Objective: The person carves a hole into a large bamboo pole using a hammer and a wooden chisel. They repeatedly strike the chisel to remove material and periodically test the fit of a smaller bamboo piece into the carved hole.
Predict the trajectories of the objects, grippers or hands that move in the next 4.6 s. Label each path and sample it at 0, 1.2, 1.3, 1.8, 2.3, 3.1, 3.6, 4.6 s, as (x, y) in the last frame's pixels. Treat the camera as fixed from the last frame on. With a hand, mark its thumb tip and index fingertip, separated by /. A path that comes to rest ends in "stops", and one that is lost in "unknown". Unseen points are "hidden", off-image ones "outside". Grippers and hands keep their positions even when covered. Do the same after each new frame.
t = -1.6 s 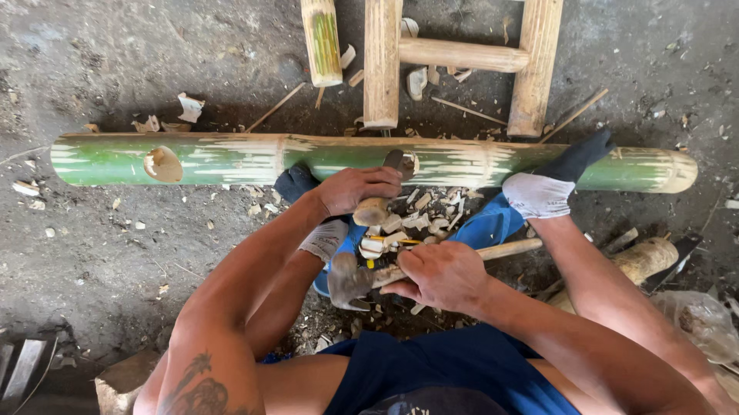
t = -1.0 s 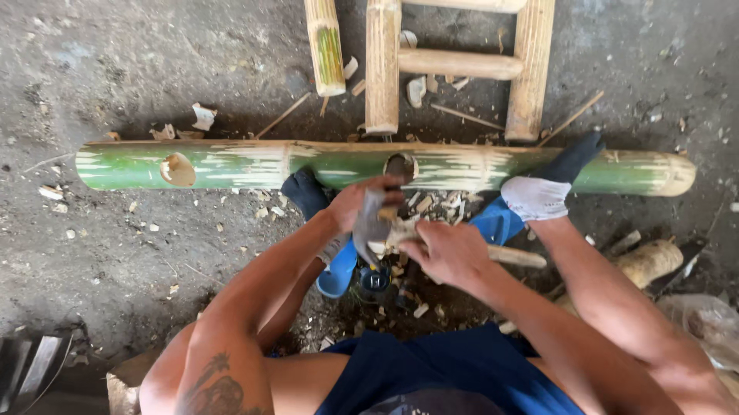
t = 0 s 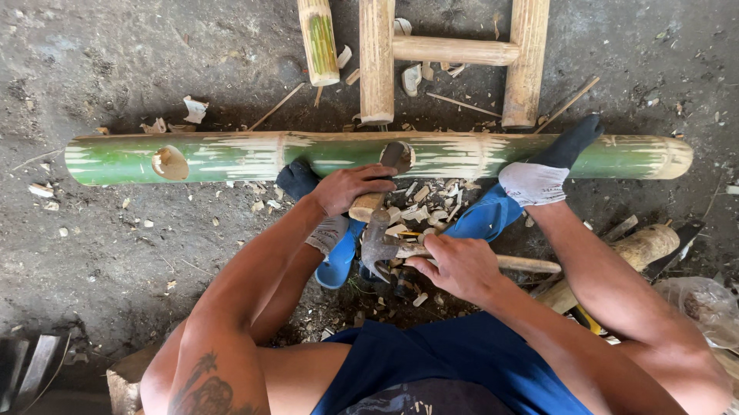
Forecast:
claw hammer with wooden handle: (421, 250) (443, 229) (451, 238) (460, 226) (458, 242) stops
wooden-handled chisel: (375, 194) (394, 167) (391, 172) (416, 193) (397, 246) stops
ladder-shaped bamboo frame: (455, 50) (455, 50) (455, 50) (455, 50) (455, 50) (479, 56) (531, 47) (551, 86)
left hand: (370, 198)/(394, 185) (398, 195)/(418, 174) (395, 200)/(420, 189) (422, 202)/(409, 182) (419, 212)/(405, 200) (407, 119)/(367, 116) (409, 136)/(369, 82) (411, 146)/(387, 76)
right hand: (408, 261)/(434, 251) (430, 236)/(442, 227) (442, 255)/(451, 248) (459, 218)/(458, 221) (450, 183)/(454, 183) (483, 63)/(451, 79) (496, 83)/(485, 78) (499, 116)/(481, 107)

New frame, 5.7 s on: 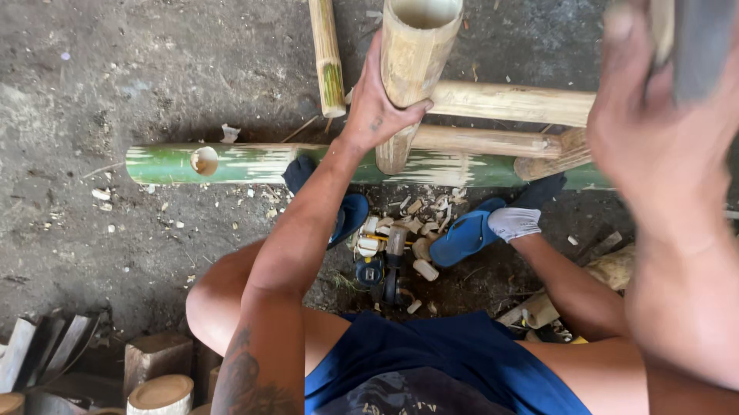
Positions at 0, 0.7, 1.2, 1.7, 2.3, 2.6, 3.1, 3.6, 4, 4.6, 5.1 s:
long green bamboo pole: (410, 169) (410, 169) (410, 169) (410, 169) (410, 169) (410, 169) (410, 169) (410, 169) (386, 169) (296, 172) (290, 172)
claw hammer with wooden handle: (681, 40) (462, 63) (440, 220) (452, 238) stops
ladder-shaped bamboo frame: (502, 119) (468, 133) (503, 119) (511, 117) (551, 76) (480, 52) (434, 38) (423, 55) stops
left hand: (430, 112)/(381, 28) (426, 127)/(386, 54) (429, 129)/(385, 53) (426, 139)/(385, 64) (489, 83)/outside (404, 67)/outside (378, 122)/(344, 93) (415, 150)/(412, 122) (418, 187)/(440, 155) (367, 208)/(376, 161) (381, 206)/(391, 163)
right hand: (602, 69)/(606, 50) (499, 83)/(497, 69) (433, 226)/(436, 223) (550, 152)/(519, 141) (587, 73)/(570, 74) (517, 45)/(500, 51) (428, 120)/(433, 115) (442, 171)/(445, 160) (466, 196)/(483, 164) (453, 207)/(451, 167) (442, 204)/(437, 165)

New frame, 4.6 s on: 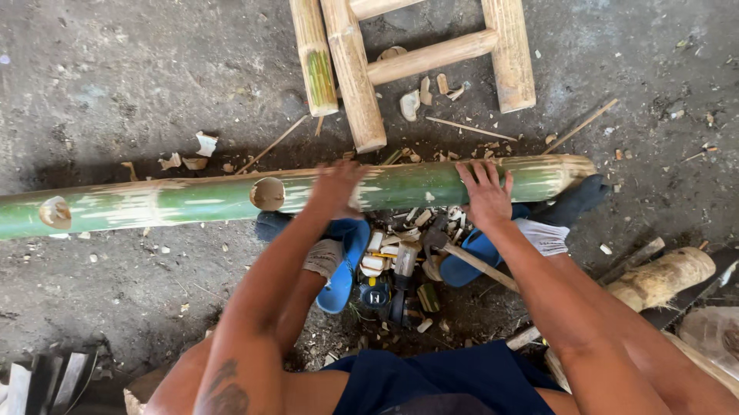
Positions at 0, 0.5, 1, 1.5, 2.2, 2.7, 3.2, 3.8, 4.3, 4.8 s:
long green bamboo pole: (271, 194) (264, 194) (261, 191) (257, 193) (253, 199) (245, 196) stops
claw hammer with wooden handle: (471, 261) (471, 261) (471, 261) (471, 261) (471, 261) (458, 245) (457, 203) (458, 191) (457, 190) (421, 96)
wooden-handled chisel: (403, 274) (403, 274) (403, 274) (403, 274) (402, 282) (409, 223) (352, 146) (344, 142) (349, 148) (354, 156)
left hand: (361, 219)/(369, 163) (379, 215)/(386, 164) (372, 217)/(384, 166) (366, 215)/(378, 166) (419, 260)/(417, 238) (422, 225)/(401, 199) (332, 114)/(318, 107) (332, 115)/(321, 106) (357, 135)/(349, 126) (372, 143)/(370, 141)
right hand: (462, 210)/(460, 164) (449, 208)/(442, 163) (444, 204)/(440, 151) (425, 214)/(425, 166) (440, 205)/(437, 156) (461, 248)/(464, 233) (446, 188)/(451, 187) (452, 175)/(452, 182) (451, 178)/(454, 184) (449, 122)/(456, 91)

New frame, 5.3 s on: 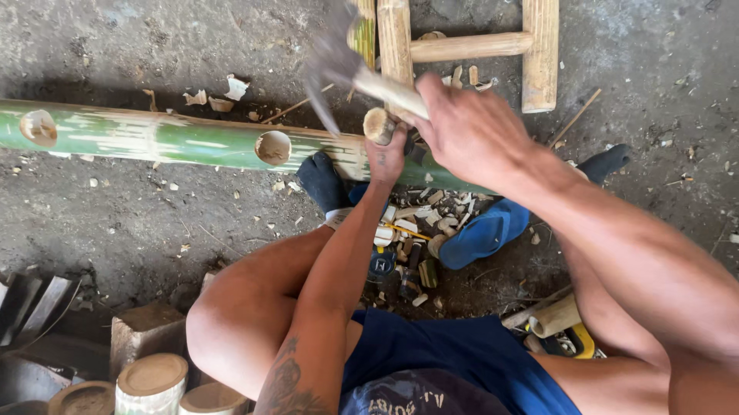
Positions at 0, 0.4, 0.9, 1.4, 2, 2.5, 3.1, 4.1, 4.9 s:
claw hammer with wooden handle: (393, 92) (393, 130) (386, 130) (396, 125) (411, 130) (501, 176) (502, 193) (501, 194) outside
wooden-handled chisel: (385, 133) (380, 137) (378, 144) (381, 135) (386, 133) (404, 128) (503, 103) (509, 126) (535, 159)
left hand: (405, 123)/(402, 118) (402, 128)/(397, 117) (404, 130)/(394, 118) (388, 124)/(392, 114) (409, 126)/(397, 111) (403, 108)/(406, 113) (510, 105)/(494, 83) (523, 139)/(519, 113) (528, 179)/(545, 145)
right hand: (427, 113)/(437, 108) (420, 131)/(418, 121) (420, 133)/(411, 115) (413, 123)/(408, 107) (432, 136)/(436, 115) (484, 174)/(489, 183) (483, 192)/(486, 200) (487, 191)/(486, 200) (727, 211)/(705, 203)

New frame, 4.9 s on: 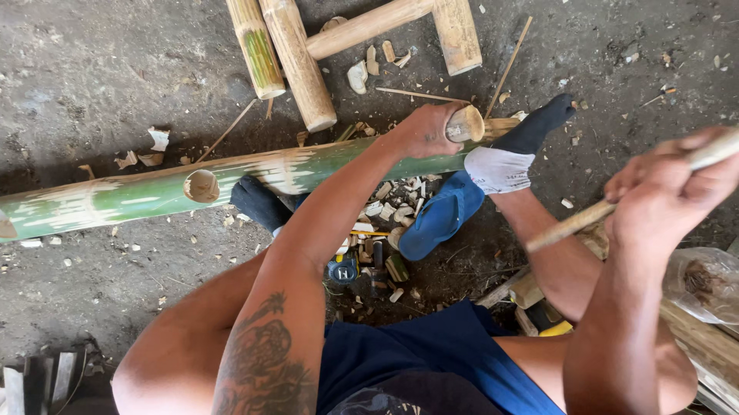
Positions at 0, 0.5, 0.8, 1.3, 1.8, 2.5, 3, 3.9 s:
claw hammer with wooden handle: (681, 167) (657, 205) (500, 163) (479, 173) (467, 176) (503, 180) (489, 141) (414, 164)
wooden-handled chisel: (456, 127) (449, 130) (451, 125) (447, 135) (441, 133) (433, 149) (439, 213) (290, 119)
left hand: (457, 149)/(469, 106) (447, 153)/(454, 116) (445, 153)/(458, 118) (442, 151)/(455, 117) (437, 163)/(451, 132) (439, 167)/(444, 134) (440, 223)/(455, 206) (295, 98)/(284, 94)
right hand: (648, 150)/(627, 145) (701, 156)/(679, 155) (489, 170)/(493, 165) (469, 180)/(477, 171) (460, 190)/(465, 183) (485, 197)/(488, 190) (472, 148)/(480, 145) (407, 180)/(406, 173)

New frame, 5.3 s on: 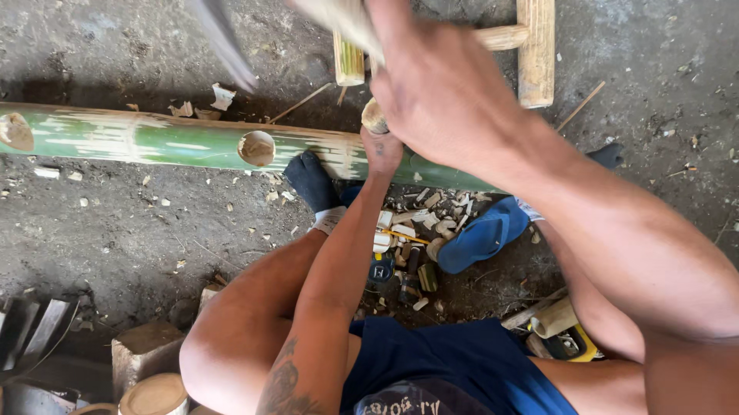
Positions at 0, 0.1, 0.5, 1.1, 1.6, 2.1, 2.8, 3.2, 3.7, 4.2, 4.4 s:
claw hammer with wooden handle: (341, 21) (380, 21) (388, 89) (515, 172) (540, 217) (541, 216) (564, 198) (538, 195) (501, 211) stops
wooden-handled chisel: (379, 121) (379, 122) (390, 122) (446, 101) (459, 97) (471, 118) (506, 144) (498, 150) (418, 105) (362, 149) (359, 155)
left hand: (407, 119)/(398, 105) (409, 119)/(400, 106) (413, 120)/(408, 110) (466, 105)/(460, 95) (481, 94)/(464, 73) (498, 119)/(486, 99) (506, 172)/(517, 132) (500, 175)/(510, 140) (439, 101)/(425, 82) (369, 136)/(346, 115) (357, 141)/(338, 131)
right hand: (402, 80)/(399, 49) (405, 59)/(405, 31) (425, 122)/(429, 98) (512, 191)/(514, 184) (526, 227)/(530, 223) (524, 226)/(530, 223) (558, 212)/(565, 205) (533, 211)/(539, 200) (497, 228)/(503, 219) (494, 223)/(497, 218) (490, 222)/(493, 216)

